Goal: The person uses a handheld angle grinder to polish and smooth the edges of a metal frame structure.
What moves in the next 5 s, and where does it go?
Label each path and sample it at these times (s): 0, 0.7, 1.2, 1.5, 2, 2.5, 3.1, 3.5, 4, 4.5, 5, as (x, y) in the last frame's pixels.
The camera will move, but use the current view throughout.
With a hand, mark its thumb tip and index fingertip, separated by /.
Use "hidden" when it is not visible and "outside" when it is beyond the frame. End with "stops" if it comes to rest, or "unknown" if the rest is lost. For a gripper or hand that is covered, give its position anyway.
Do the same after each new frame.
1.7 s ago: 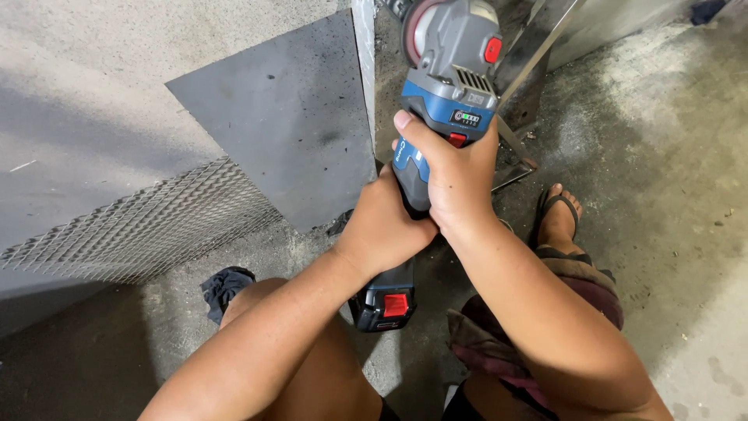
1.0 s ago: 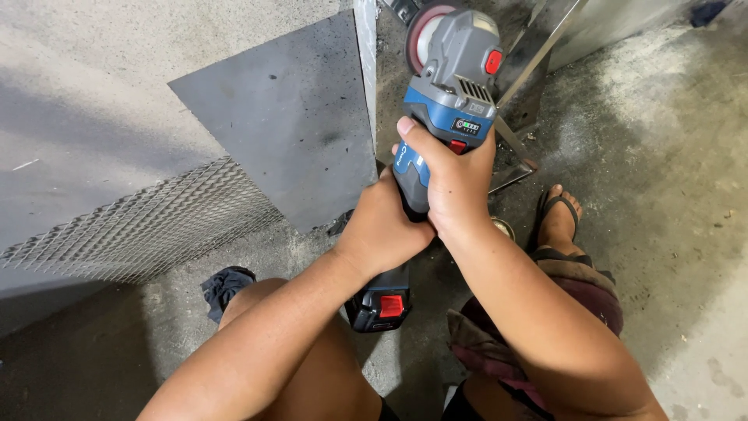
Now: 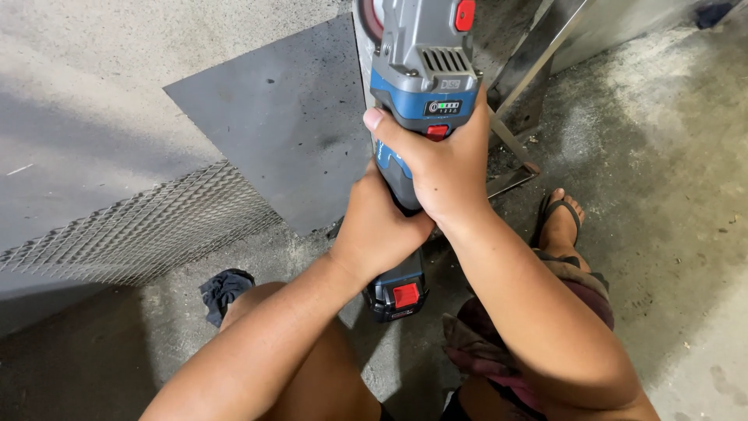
blue and gray cordless angle grinder: (407, 150) (404, 150) (410, 158) (412, 162) (414, 168) (403, 151) (408, 161) (414, 168) (421, 174) (420, 167) (419, 160)
left hand: (428, 212)/(410, 167) (425, 211)/(407, 167) (430, 220)/(413, 177) (432, 222)/(417, 183) (431, 223)/(411, 190) (433, 200)/(410, 174) (437, 214)/(413, 183) (444, 223)/(413, 186) (434, 232)/(412, 197) (435, 220)/(411, 192) (437, 213)/(413, 188)
right hand: (381, 122)/(420, 76) (374, 123)/(418, 74) (383, 131)/(421, 93) (393, 134)/(429, 101) (389, 129)/(434, 107) (366, 116)/(414, 83) (377, 124)/(424, 102) (384, 130)/(431, 110) (403, 133)/(441, 117) (396, 126)/(436, 104) (391, 122)/(431, 98)

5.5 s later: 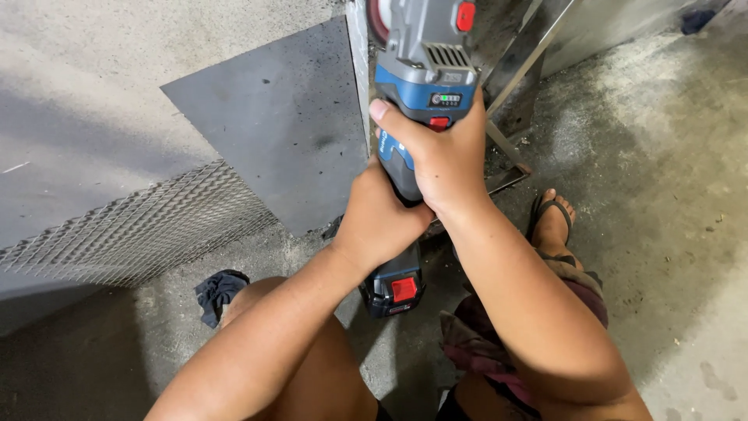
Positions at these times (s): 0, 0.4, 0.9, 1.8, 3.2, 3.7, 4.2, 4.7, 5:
blue and gray cordless angle grinder: (409, 144) (406, 145) (396, 140) (395, 144) (416, 171) (409, 163) (408, 163) (407, 152) (408, 157)
left hand: (427, 205)/(409, 169) (431, 207)/(411, 167) (425, 200)/(405, 159) (425, 204)/(407, 163) (441, 224)/(411, 188) (438, 216)/(409, 185) (436, 216)/(406, 183) (433, 203)/(405, 179) (427, 210)/(404, 184)
right hand: (384, 111)/(415, 74) (381, 117)/(416, 74) (368, 114)/(407, 63) (364, 122)/(402, 74) (389, 127)/(432, 115) (386, 121)/(427, 105) (385, 121)/(426, 103) (380, 109)/(422, 90) (385, 115)/(424, 100)

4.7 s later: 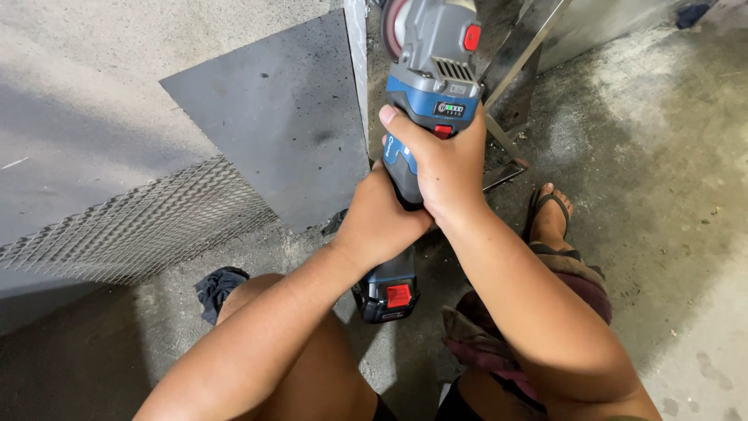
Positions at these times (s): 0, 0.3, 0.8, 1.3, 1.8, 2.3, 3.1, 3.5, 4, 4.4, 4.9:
blue and gray cordless angle grinder: (410, 151) (411, 156) (406, 155) (413, 160) (413, 159) (410, 156) (411, 148) (406, 136) (406, 145) (406, 147) (411, 155)
left hand: (436, 202)/(408, 178) (430, 209)/(406, 183) (419, 210)/(405, 183) (426, 216)/(411, 188) (434, 212)/(417, 191) (433, 208)/(413, 188) (434, 196)/(414, 179) (433, 180)/(412, 164) (428, 186)/(410, 172) (435, 184)/(415, 172) (441, 197)/(415, 177)
right hand: (383, 108)/(425, 89) (388, 113)/(428, 98) (386, 108)/(427, 92) (405, 121)/(427, 107) (394, 122)/(420, 101) (391, 118)/(415, 100) (383, 115)/(408, 89) (366, 111)/(392, 72) (377, 113)/(401, 91) (365, 121)/(391, 92) (377, 125)/(404, 106)

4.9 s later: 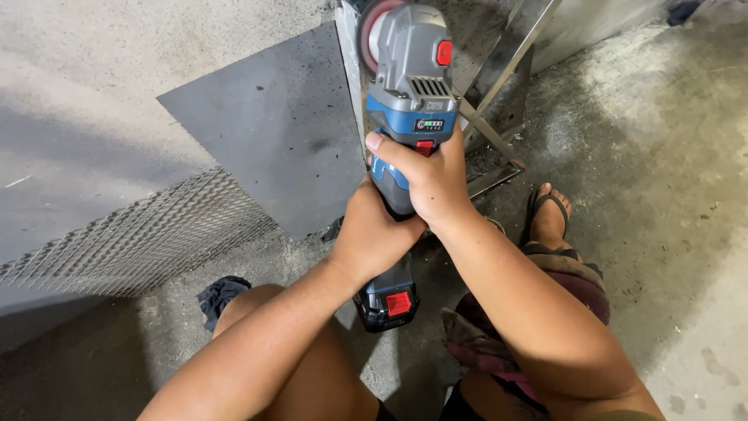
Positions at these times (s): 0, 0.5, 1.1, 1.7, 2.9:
left hand: (430, 204)/(406, 184) (427, 214)/(405, 192) (420, 213)/(402, 192) stops
right hand: (364, 136)/(391, 116) (379, 138)/(404, 120) (377, 129)/(401, 111) (376, 123)/(399, 101) (381, 125)/(405, 112)

